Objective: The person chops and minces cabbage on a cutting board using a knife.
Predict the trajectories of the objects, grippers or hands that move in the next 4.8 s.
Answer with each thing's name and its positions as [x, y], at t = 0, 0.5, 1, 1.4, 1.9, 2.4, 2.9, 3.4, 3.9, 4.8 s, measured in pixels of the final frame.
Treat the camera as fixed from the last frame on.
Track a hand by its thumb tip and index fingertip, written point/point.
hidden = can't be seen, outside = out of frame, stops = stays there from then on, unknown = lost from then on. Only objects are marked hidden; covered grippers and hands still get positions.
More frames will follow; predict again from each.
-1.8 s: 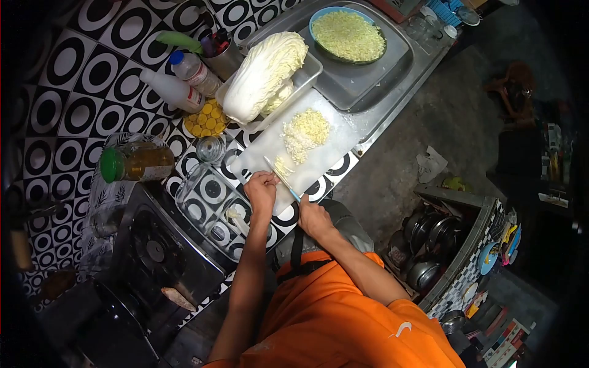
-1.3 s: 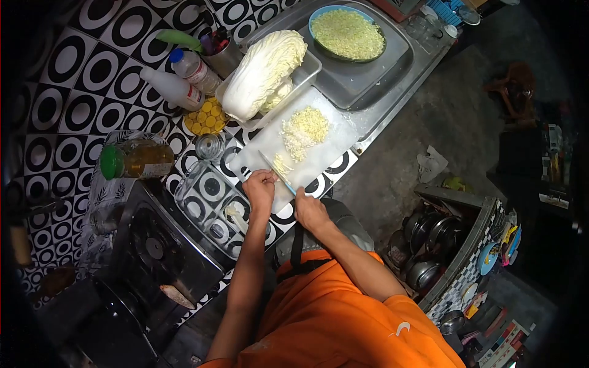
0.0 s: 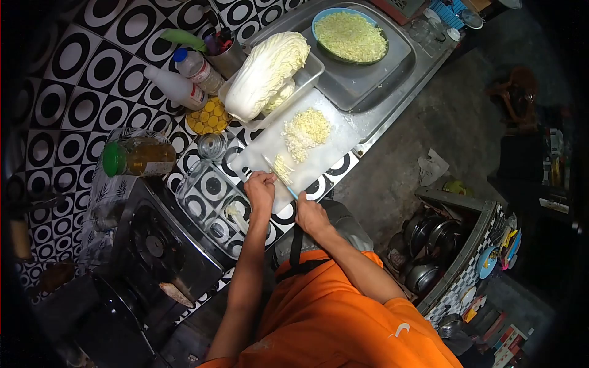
knife with light blue handle: [283, 181] [279, 178] [274, 173] [278, 178] [275, 176] [275, 175] [276, 177] [272, 175] [278, 185] [323, 166]
small bunch of cabbage leaf strips: [279, 171] [278, 171] [278, 171] [279, 172] [279, 171] [280, 170] [279, 171] [279, 169] [280, 170] [289, 156]
left hand: [271, 178]/[270, 174] [272, 177]/[268, 173] [270, 178]/[270, 175] [269, 179]/[269, 177] [270, 178]/[268, 174] [271, 178]/[270, 174] [270, 180]/[269, 176] [267, 180]/[266, 178] [265, 182]/[263, 174] [288, 163]/[265, 162]
right hand: [300, 210]/[304, 202] [299, 205]/[302, 199] [294, 202]/[297, 196] [296, 206]/[300, 199] [294, 203]/[297, 195] [295, 201]/[298, 196] [295, 206]/[299, 198] [291, 203]/[293, 196] [295, 211]/[299, 206] [338, 188]/[338, 183]

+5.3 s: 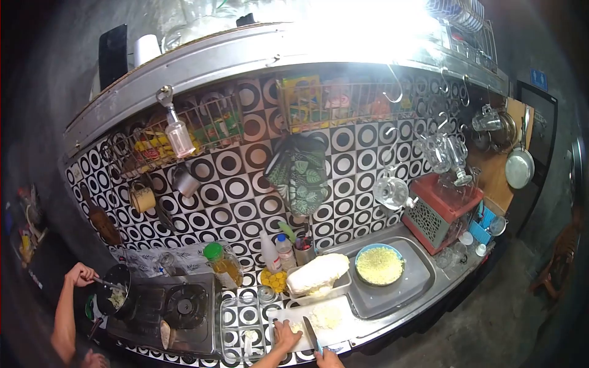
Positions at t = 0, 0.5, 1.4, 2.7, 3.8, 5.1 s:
knife with light blue handle: [313, 339] [310, 336] [320, 338] [311, 339] [310, 341] [305, 327]
left hand: [301, 332]/[287, 322] [301, 332]/[298, 323] [299, 338]/[292, 321] [299, 339]/[296, 319] [299, 335]/[301, 325] [300, 330]/[299, 323]
right hand: [316, 355]/[322, 351] [311, 351]/[318, 351] [317, 351]/[320, 358] [311, 351]/[315, 358] [311, 354]/[315, 360] [308, 338]/[313, 345]

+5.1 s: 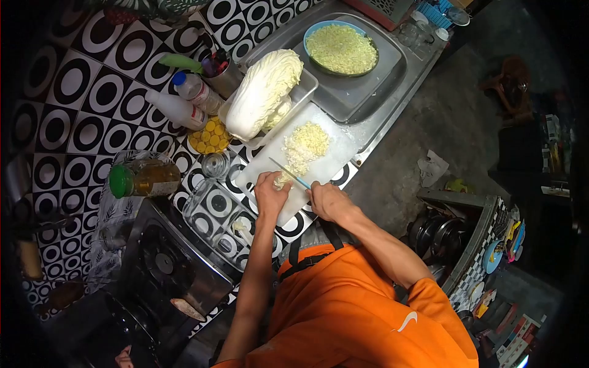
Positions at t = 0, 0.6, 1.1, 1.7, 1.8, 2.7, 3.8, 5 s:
right hand: [310, 191]/[320, 194] [308, 194]/[316, 197] [307, 198]/[313, 201] [306, 200]/[313, 203] [306, 205]/[313, 208] [304, 205]/[312, 208] [300, 199]/[306, 201] [299, 201]/[306, 204]

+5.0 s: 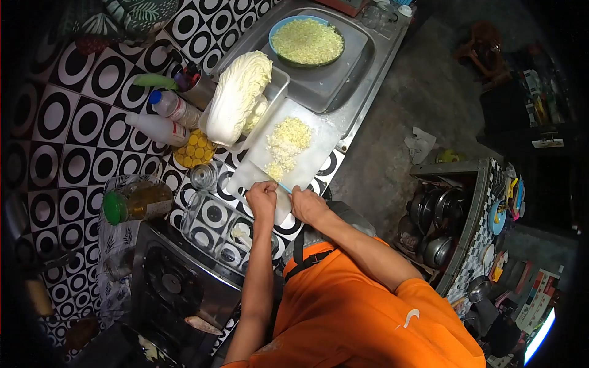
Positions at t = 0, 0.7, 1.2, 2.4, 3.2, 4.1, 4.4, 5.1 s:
knife with light blue handle: [275, 180] [277, 182] [276, 184] [314, 186] [294, 198] [312, 180] [298, 184] [309, 185]
left hand: [274, 187]/[271, 184] [273, 187]/[271, 185] [269, 188]/[266, 184] [273, 172]/[269, 161] [240, 178]/[266, 170] [275, 178]/[262, 166] [266, 189]/[266, 174] [274, 198]/[284, 168]
right hand: [291, 196]/[300, 199] [292, 196]/[300, 197] [290, 198]/[299, 199] [324, 201]/[332, 214] [315, 208]/[322, 211] [326, 200]/[331, 216] [315, 203]/[322, 204] [335, 202]/[338, 191]

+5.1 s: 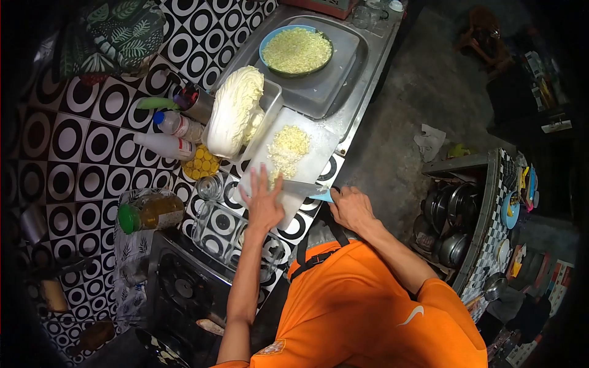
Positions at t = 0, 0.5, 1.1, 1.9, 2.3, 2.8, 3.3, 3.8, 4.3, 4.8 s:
knife with light blue handle: [307, 190] [305, 193] [303, 197] [288, 176] [285, 182] [287, 190] [291, 192] [282, 195] [273, 197] [298, 194]
white cabbage stem piece: hidden hidden hidden [247, 245] [247, 243] [253, 239] [254, 207] [267, 197] [272, 202] [272, 189]
left hand: [276, 205]/[283, 176] [275, 208]/[287, 182] [267, 205]/[275, 183] [250, 239]/[245, 235] [255, 244]/[241, 239] [251, 242]/[243, 237] [257, 207]/[250, 200] [268, 203]/[263, 196] [272, 209]/[270, 204] [275, 190]/[269, 184]
right hand: [334, 205]/[336, 194] [333, 208]/[334, 197] [320, 208]/[321, 204] [302, 190]/[308, 191] [302, 197]/[306, 196] [304, 203]/[309, 202] [309, 205]/[312, 205] [298, 211]/[306, 214] [291, 210]/[300, 210] [315, 211]/[321, 212]

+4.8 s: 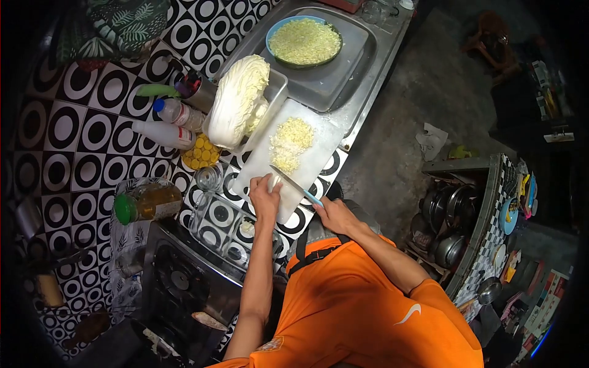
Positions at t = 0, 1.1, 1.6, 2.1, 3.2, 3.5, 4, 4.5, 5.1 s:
knife with light blue handle: [299, 189] [287, 184] [283, 184] [280, 183] [285, 186] [276, 181] [281, 185] [276, 181] [279, 184]
right hand: [316, 206]/[322, 207] [305, 199]/[314, 200] [301, 199]/[310, 200] [298, 197]/[306, 199] [301, 201]/[311, 202] [295, 194]/[303, 194] [298, 200]/[306, 201] [292, 195]/[302, 196] [297, 198]/[304, 200]

